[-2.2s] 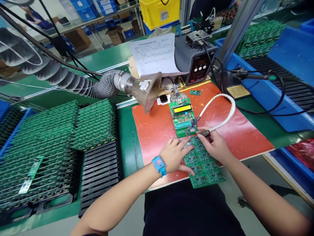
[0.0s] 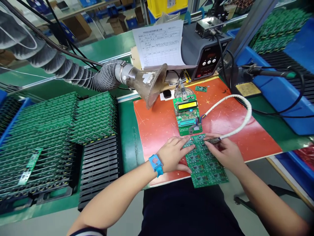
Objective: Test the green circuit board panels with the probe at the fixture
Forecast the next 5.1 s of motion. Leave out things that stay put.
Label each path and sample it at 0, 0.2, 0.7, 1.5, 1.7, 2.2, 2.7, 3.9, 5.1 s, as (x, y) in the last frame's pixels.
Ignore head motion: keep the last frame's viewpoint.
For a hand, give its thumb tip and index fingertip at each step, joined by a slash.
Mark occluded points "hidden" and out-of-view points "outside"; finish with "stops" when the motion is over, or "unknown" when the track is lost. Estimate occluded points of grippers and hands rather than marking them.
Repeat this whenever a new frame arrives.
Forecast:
test probe with white-wrapped cable: (214, 140) (216, 141) (217, 141) (217, 141) (217, 141) (217, 141) (217, 142) (225, 147) (222, 148)
left hand: (194, 175)/(194, 146) (193, 175)/(194, 146) (193, 174)/(194, 146) (193, 175)/(194, 146) (193, 175)/(194, 146) (193, 175)/(194, 146) (192, 176)/(197, 155) (192, 172)/(194, 152) (193, 172)/(194, 153)
right hand: (207, 143)/(205, 136) (207, 142)/(206, 140) (207, 143)/(206, 139) (207, 144)/(206, 140) (207, 143)/(206, 140) (207, 143)/(207, 140) (208, 143)/(207, 140) (214, 150)/(213, 145) (212, 150)/(210, 146)

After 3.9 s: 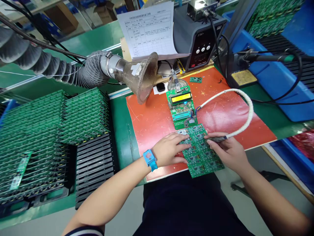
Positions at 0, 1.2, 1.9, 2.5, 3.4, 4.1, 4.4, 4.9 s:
test probe with white-wrapped cable: (219, 138) (217, 139) (217, 139) (217, 140) (217, 140) (223, 147) (222, 149) (221, 151)
right hand: (208, 142)/(208, 137) (207, 142)/(205, 139) (207, 143)/(205, 139) (207, 142)/(205, 139) (207, 142)/(204, 139) (214, 150)/(212, 146) (213, 151)/(210, 148) (212, 151)/(209, 149)

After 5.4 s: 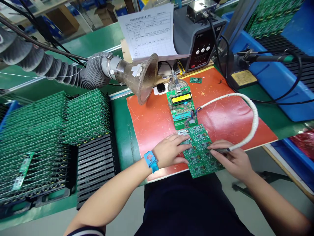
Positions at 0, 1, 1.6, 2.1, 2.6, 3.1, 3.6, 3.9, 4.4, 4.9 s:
test probe with white-wrapped cable: (223, 151) (223, 151) (223, 151) (224, 150) (237, 158) (231, 163) (227, 164) stops
right hand: (213, 151)/(210, 150) (213, 152)/(211, 150) (213, 152)/(211, 151) (213, 151)/(212, 151) (223, 160)/(221, 158) (219, 163)/(217, 163) (217, 163)/(215, 164) stops

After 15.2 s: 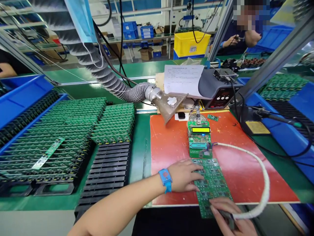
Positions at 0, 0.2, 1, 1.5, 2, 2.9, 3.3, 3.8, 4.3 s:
test probe with white-wrapped cable: hidden (227, 216) (228, 211) (226, 196) (225, 195) (221, 199) (221, 198) (221, 197) (223, 197)
left hand: (201, 193)/(203, 179) (200, 194)/(203, 179) (200, 192)/(204, 178) (199, 191)/(204, 178) (199, 190)/(204, 178) (198, 194)/(203, 179) (199, 192)/(203, 178) (196, 181)/(197, 171) (202, 192)/(203, 167)

